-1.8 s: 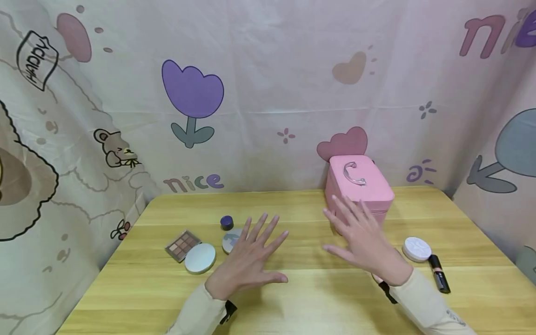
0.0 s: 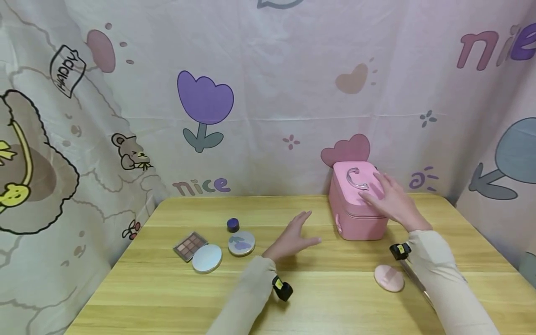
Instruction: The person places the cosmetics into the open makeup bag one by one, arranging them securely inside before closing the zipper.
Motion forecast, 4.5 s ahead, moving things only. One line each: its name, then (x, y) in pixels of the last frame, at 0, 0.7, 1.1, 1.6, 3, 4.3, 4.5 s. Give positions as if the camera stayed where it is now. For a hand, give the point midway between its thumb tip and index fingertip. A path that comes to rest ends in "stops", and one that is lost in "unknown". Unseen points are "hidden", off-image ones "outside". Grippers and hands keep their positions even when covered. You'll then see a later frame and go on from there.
pink makeup case: (358, 201) (358, 201) (359, 200) (358, 200) (347, 207) (321, 222) (316, 223)
left hand: (313, 226) (327, 216) (337, 213) (342, 211) (323, 219) (293, 235) (288, 239)
right hand: (365, 182) (378, 178) (380, 183) (379, 186) (365, 199) (337, 215) (332, 217)

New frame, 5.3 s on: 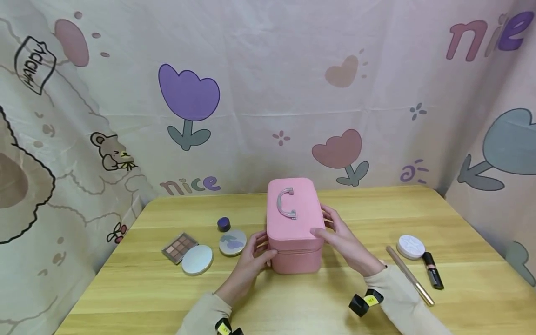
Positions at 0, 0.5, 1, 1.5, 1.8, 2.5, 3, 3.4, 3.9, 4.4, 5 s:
right hand: (311, 218) (311, 218) (301, 214) (269, 241) (269, 241) (278, 221) (303, 202) (331, 196) (349, 196) (366, 195) (371, 205)

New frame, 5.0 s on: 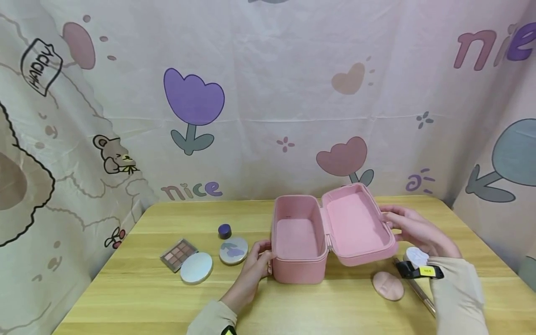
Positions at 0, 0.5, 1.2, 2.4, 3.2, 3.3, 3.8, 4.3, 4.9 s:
left hand: (269, 251) (269, 250) (268, 250) (226, 244) (232, 255) (231, 255) (232, 255) (233, 252) (232, 247)

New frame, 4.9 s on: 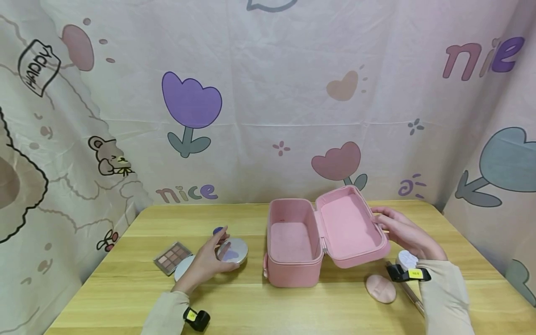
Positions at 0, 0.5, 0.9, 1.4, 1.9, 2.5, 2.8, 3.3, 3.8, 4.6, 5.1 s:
shiny silver round compact: (233, 251) (234, 249) (236, 248) (245, 249) (250, 250) (257, 253) (263, 250) (267, 251) (276, 246) (290, 235) (294, 231)
left hand: (227, 249) (230, 247) (233, 246) (242, 248) (248, 250) (255, 254) (261, 253) (265, 253) (274, 251) (290, 239) (294, 234)

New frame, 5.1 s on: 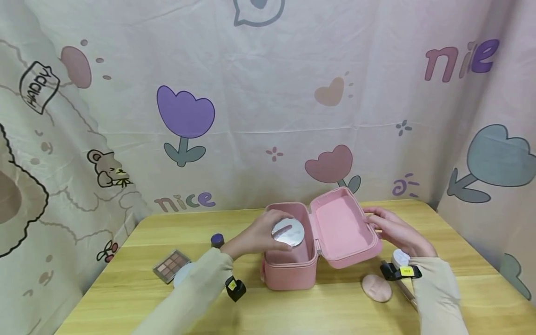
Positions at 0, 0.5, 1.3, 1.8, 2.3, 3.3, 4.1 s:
shiny silver round compact: (287, 233) (296, 240) (297, 249) hidden hidden hidden hidden
left hand: (287, 237) (295, 244) (298, 245) (293, 233) (279, 226) (232, 218) (211, 219)

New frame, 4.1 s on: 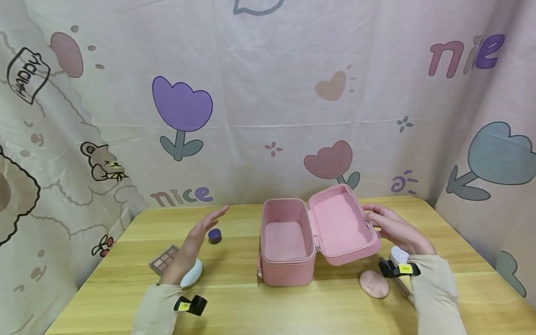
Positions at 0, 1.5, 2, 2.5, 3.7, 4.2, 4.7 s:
left hand: (209, 215) (173, 219) (165, 230) (160, 244) (171, 253) (182, 265) (190, 282)

